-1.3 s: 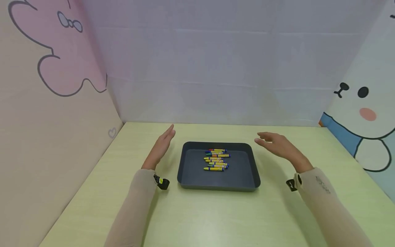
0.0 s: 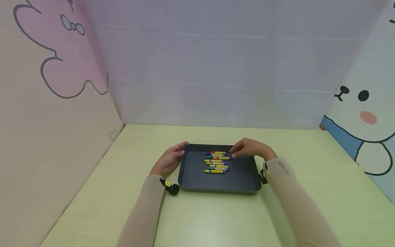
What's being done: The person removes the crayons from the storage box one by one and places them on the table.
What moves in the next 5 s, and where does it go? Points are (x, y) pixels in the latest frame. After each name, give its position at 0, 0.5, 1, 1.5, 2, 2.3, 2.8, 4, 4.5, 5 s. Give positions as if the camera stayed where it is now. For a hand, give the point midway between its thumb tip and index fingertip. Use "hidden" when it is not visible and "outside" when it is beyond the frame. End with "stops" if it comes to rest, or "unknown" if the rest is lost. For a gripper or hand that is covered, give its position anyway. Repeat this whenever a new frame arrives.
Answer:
orange crayon with yellow wrapper: (222, 158) (222, 158) (222, 159) (222, 159) (222, 159) (222, 159) (222, 157) (236, 151) (250, 149) (260, 148)
right hand: (230, 154) (228, 154) (227, 156) (226, 159) (226, 159) (226, 159) (227, 157) (242, 152) (256, 151) (266, 151)

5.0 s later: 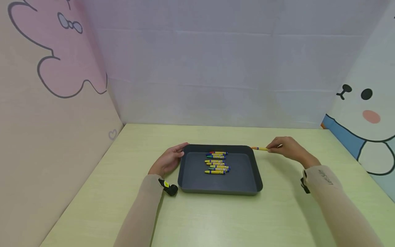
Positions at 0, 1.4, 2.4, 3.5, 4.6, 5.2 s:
orange crayon with yellow wrapper: (261, 148) (268, 156) stops
right hand: (267, 151) (273, 157) (273, 154) (255, 147) (228, 152) (220, 158)

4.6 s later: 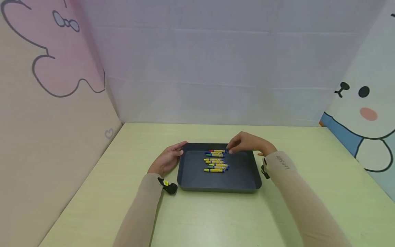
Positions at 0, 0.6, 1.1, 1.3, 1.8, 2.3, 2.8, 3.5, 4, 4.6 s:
yellow crayon: (213, 159) (213, 159) (213, 159) (213, 159) (213, 159) (213, 160) (213, 159) (220, 152) (234, 148) (255, 147)
right hand: (227, 151) (219, 157) (219, 159) (218, 159) (218, 161) (218, 161) (218, 160) (226, 153) (240, 149) (260, 149)

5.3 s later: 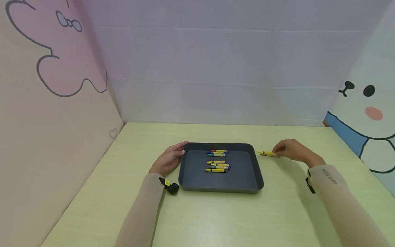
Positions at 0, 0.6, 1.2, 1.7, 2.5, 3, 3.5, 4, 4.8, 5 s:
right hand: (272, 154) (275, 158) (276, 159) (275, 159) (261, 148) (241, 149) (223, 154) (216, 160) (216, 164) (216, 164)

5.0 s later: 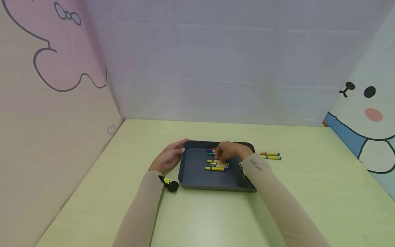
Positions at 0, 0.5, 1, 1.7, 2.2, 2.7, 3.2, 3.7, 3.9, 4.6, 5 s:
golden yellow crayon: (216, 161) (216, 161) (216, 160) (221, 154) (239, 150) (255, 152) (268, 155) (271, 159) stops
right hand: (216, 162) (217, 162) (216, 161) (222, 156) (240, 152) (256, 153) (268, 156) (271, 160) stops

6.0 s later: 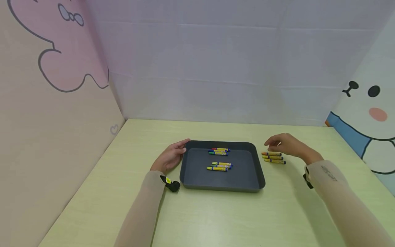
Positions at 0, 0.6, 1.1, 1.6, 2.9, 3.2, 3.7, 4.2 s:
right hand: (267, 148) (245, 147) (230, 154) (223, 159) (222, 165) (223, 164) (223, 163) (227, 160)

